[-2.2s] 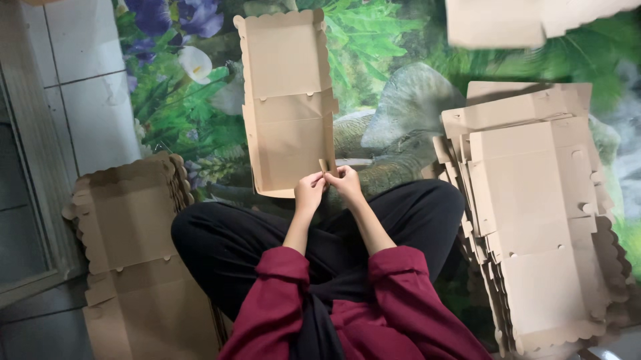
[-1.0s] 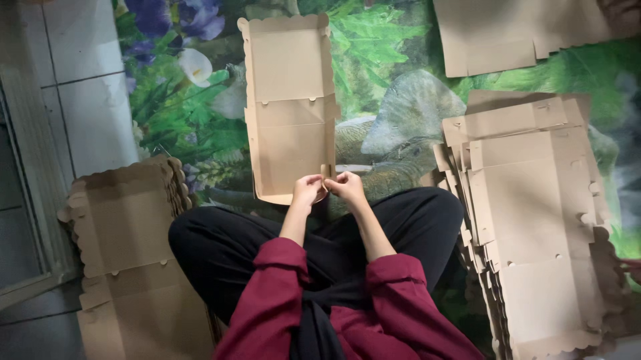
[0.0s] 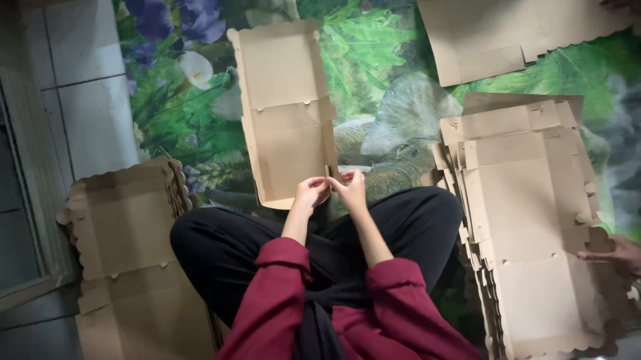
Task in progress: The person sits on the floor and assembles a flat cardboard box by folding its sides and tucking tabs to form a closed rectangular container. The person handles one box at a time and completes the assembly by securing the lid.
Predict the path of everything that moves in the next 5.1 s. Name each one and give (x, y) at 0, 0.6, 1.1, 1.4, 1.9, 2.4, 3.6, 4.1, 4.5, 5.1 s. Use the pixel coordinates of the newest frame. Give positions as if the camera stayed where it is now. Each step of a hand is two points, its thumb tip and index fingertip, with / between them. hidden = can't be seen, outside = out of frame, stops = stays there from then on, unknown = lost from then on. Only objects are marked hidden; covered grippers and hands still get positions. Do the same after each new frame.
brown cardboard box with scalloped lid: (286, 116) (284, 118) (283, 118) (284, 118) (285, 117) (285, 118) (294, 128) (293, 131) (296, 129) (297, 125)
left hand: (331, 180)/(326, 179) (328, 181)/(322, 178) (333, 182)/(330, 181) (330, 184)/(329, 181) (283, 171)/(279, 161) (270, 198)/(269, 196) (275, 196)/(270, 202) (277, 201)/(274, 204) (276, 201)/(277, 205) (275, 192)/(276, 207)
right hand: (326, 179)/(344, 177) (338, 183)/(343, 186) (336, 180)/(343, 182) (332, 186)/(336, 179) (342, 181)/(343, 181) (339, 185)/(339, 187) (348, 185)/(350, 193) (338, 169)/(352, 148) (249, 148)/(263, 139) (272, 137)/(271, 129)

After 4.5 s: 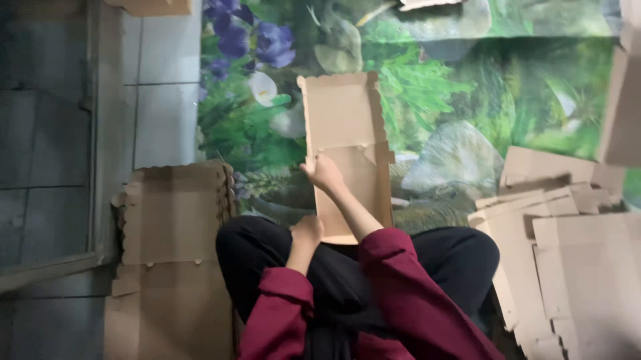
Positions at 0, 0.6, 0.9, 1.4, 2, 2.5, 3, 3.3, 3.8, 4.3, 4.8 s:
brown cardboard box with scalloped lid: (348, 157) (348, 154) (347, 156) (358, 173) (352, 161) (353, 160) (355, 161) (355, 163) (355, 166) (352, 166) (348, 164)
left hand: (317, 221)/(316, 225) (319, 212)/(316, 226) (320, 236)/(314, 225) (316, 181)/(307, 176) (317, 173)/(316, 173) (319, 171)/(315, 173) (320, 174)/(315, 175) (317, 176)/(314, 177) (320, 178)/(315, 178) (318, 182)/(315, 183) (313, 176)/(306, 183)
right hand: (303, 168)/(315, 162) (321, 161)/(321, 153) (324, 176)/(325, 170) (320, 182)/(324, 179) (325, 177)/(319, 167) (317, 178)/(317, 173) (320, 178)/(320, 173) (319, 178)/(322, 175) (319, 177)/(322, 178) stops

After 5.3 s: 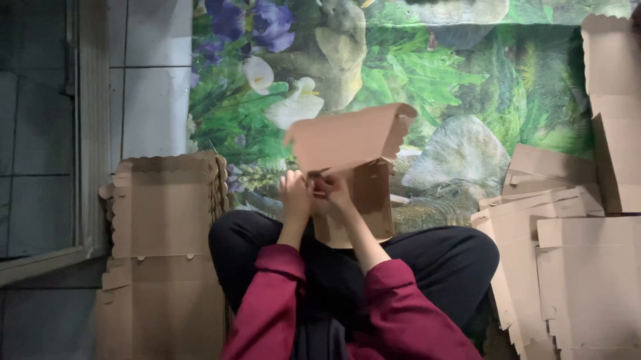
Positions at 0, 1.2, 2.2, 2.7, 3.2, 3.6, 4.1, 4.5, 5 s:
left hand: (313, 180)/(302, 182) (309, 178)/(309, 175) (393, 201)/(392, 191) (393, 208)/(395, 203) (363, 200)/(359, 199) (379, 176)/(374, 175) (378, 181)/(376, 176) (381, 184)/(380, 179) (381, 184)/(379, 182)
right hand: (313, 178)/(313, 180) (406, 180)/(405, 173) (399, 169)/(399, 164) (380, 174)/(382, 169) (380, 190)/(385, 187) (389, 189)/(394, 182) (390, 181)/(393, 176) (388, 179)/(392, 174) (380, 177)/(384, 175)

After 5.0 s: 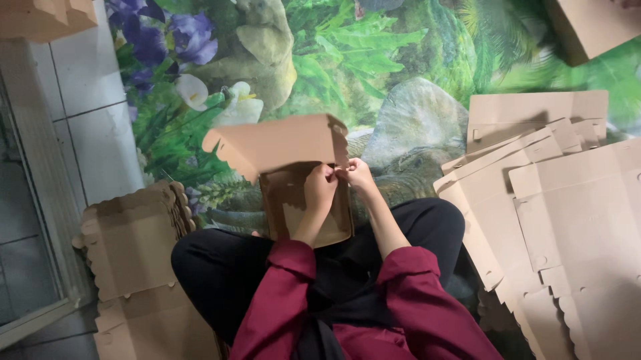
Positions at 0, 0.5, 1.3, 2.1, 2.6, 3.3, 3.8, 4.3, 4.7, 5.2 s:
brown cardboard box with scalloped lid: (296, 176) (299, 188) (296, 187) (295, 183) (295, 181) (296, 173) (298, 178) (300, 171) (306, 168) (310, 167)
left hand: (333, 175)/(331, 174) (333, 176)/(333, 173) (332, 174)/(331, 172) (331, 167)/(323, 165) (330, 169)/(329, 167) (328, 170)/(326, 166) (325, 172)/(322, 172) (269, 201)/(250, 199) (278, 211)/(270, 200) (281, 213)/(270, 201)
right hand: (333, 168)/(340, 163) (336, 168)/(341, 165) (334, 168)/(340, 166) (336, 165)/(342, 161) (334, 162)/(339, 162) (333, 169)/(340, 171) (332, 164)/(339, 164) (331, 160)/(333, 156) (339, 158)/(340, 163) (341, 151)/(348, 162)

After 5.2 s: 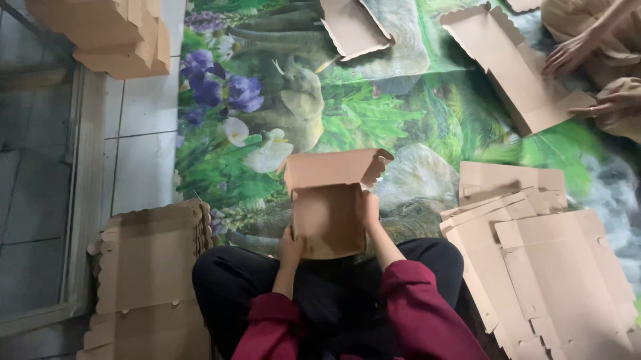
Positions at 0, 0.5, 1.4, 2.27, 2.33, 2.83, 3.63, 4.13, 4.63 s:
brown cardboard box with scalloped lid: (330, 198) (327, 191) (328, 191) (327, 191) (326, 193) (326, 214) (333, 217) (341, 214) (355, 211)
left hand: (300, 235)/(290, 225) (296, 239)/(297, 246) (294, 238)/(296, 246) (295, 238)/(296, 240) (295, 238)/(296, 241) (295, 238)/(297, 241) (288, 239)/(283, 232) (310, 238)/(308, 234) (338, 249)/(332, 247)
right hand: (357, 188)/(361, 199) (362, 236)/(361, 226) (363, 237)/(361, 234) (365, 177)/(383, 156) (361, 165)/(372, 141) (345, 185)/(335, 178) (356, 248)/(342, 235) (384, 247)/(397, 233) (345, 253)/(352, 245)

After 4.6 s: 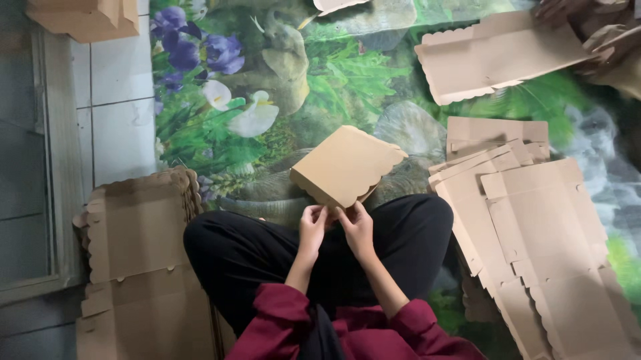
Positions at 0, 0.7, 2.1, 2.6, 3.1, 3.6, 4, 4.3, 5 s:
brown cardboard box with scalloped lid: (345, 168) (342, 165) (344, 163) (343, 163) (340, 162) (340, 164) (339, 164) (336, 162) (337, 154)
left hand: (329, 207)/(324, 206) (325, 203)/(323, 197) (325, 193)/(324, 193) (326, 194)/(322, 196) (323, 192)/(319, 194) (321, 197)/(316, 196) (321, 196)/(314, 193) (319, 195)/(313, 195) (322, 192)/(322, 193)
right hand: (336, 209)/(342, 201) (331, 205)/(338, 202) (338, 195)/(342, 193) (327, 192)/(334, 192) (326, 194)/(331, 192) (325, 194)/(319, 192) (321, 190)/(320, 186) (323, 192)/(323, 187) (327, 182)/(328, 170)

